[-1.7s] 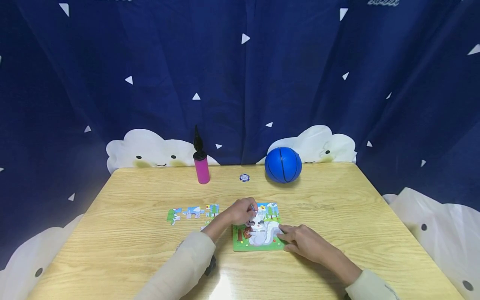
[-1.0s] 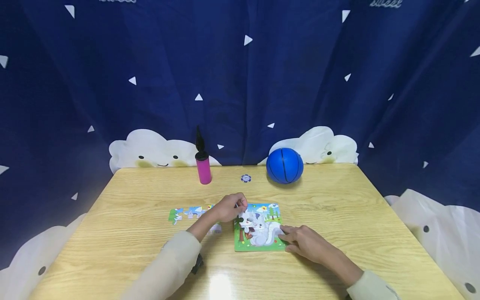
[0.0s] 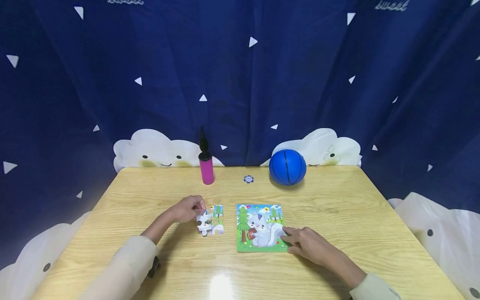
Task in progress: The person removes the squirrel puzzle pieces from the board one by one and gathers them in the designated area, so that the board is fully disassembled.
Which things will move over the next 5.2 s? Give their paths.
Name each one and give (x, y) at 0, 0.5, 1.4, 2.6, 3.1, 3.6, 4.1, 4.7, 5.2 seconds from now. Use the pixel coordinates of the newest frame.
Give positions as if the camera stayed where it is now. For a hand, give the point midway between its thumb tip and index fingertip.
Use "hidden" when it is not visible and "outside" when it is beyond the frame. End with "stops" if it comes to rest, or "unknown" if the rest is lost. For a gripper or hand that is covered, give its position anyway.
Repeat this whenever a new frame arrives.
white squirrel face puzzle piece: (204, 223) (196, 229) stops
left hand: (206, 211) (199, 216) (211, 211) (252, 220) (254, 219) (254, 220) (253, 220) (254, 219) (249, 212)
right hand: (286, 243) (286, 244) (286, 244) (286, 244) (286, 243) (286, 244) (264, 247) (259, 248) (259, 248)

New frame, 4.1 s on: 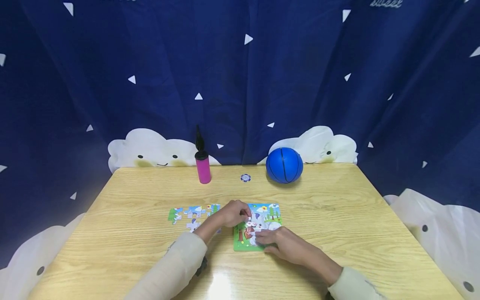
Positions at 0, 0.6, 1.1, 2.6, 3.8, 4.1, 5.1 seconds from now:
tree and squirrel cheek puzzle piece: (246, 225) (245, 224) (244, 220) (175, 229) stops
left hand: (250, 219) (251, 217) (247, 211) (181, 221) (193, 213) (211, 215) (264, 231)
right hand: (262, 245) (256, 247) (256, 247) (256, 246) (257, 246) (265, 241) (285, 241)

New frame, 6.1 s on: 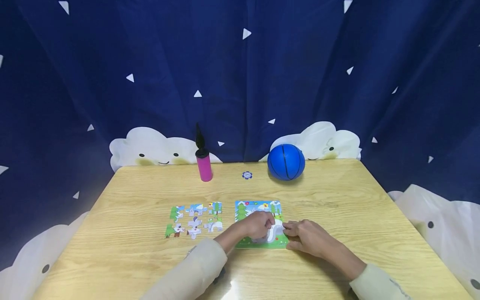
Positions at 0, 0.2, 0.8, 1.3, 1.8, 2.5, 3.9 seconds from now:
squirrel tail and grass corner puzzle piece: (275, 236) (275, 236) (276, 234) (277, 233) (265, 231) (222, 234) (217, 251)
left hand: (270, 229) (271, 227) (275, 226) (278, 224) (266, 220) (224, 221) (225, 226)

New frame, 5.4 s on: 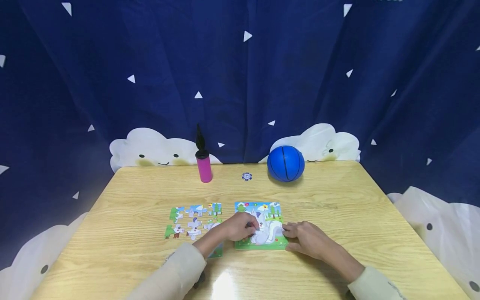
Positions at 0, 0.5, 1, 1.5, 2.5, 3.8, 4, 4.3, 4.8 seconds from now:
white squirrel body puzzle piece: (259, 238) (260, 238) (260, 238) (260, 237) (233, 231) (192, 251) stops
left hand: (258, 231) (258, 231) (259, 230) (259, 230) (230, 222) (192, 242) (192, 243) (192, 240) (213, 232)

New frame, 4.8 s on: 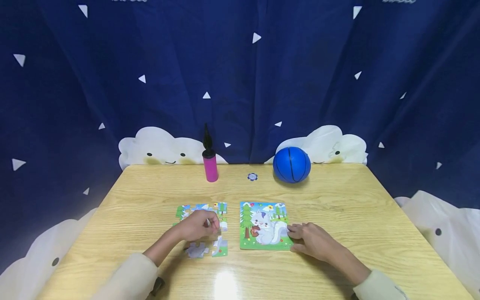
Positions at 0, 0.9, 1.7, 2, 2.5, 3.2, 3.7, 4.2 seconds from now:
tree trunk and acorn corner puzzle piece: (251, 236) (251, 236) (252, 235) (253, 234) (252, 234) (225, 228) (188, 234) hidden
left hand: (219, 231) (251, 228) (255, 228) (255, 226) (254, 223) (227, 216) (191, 221) unknown

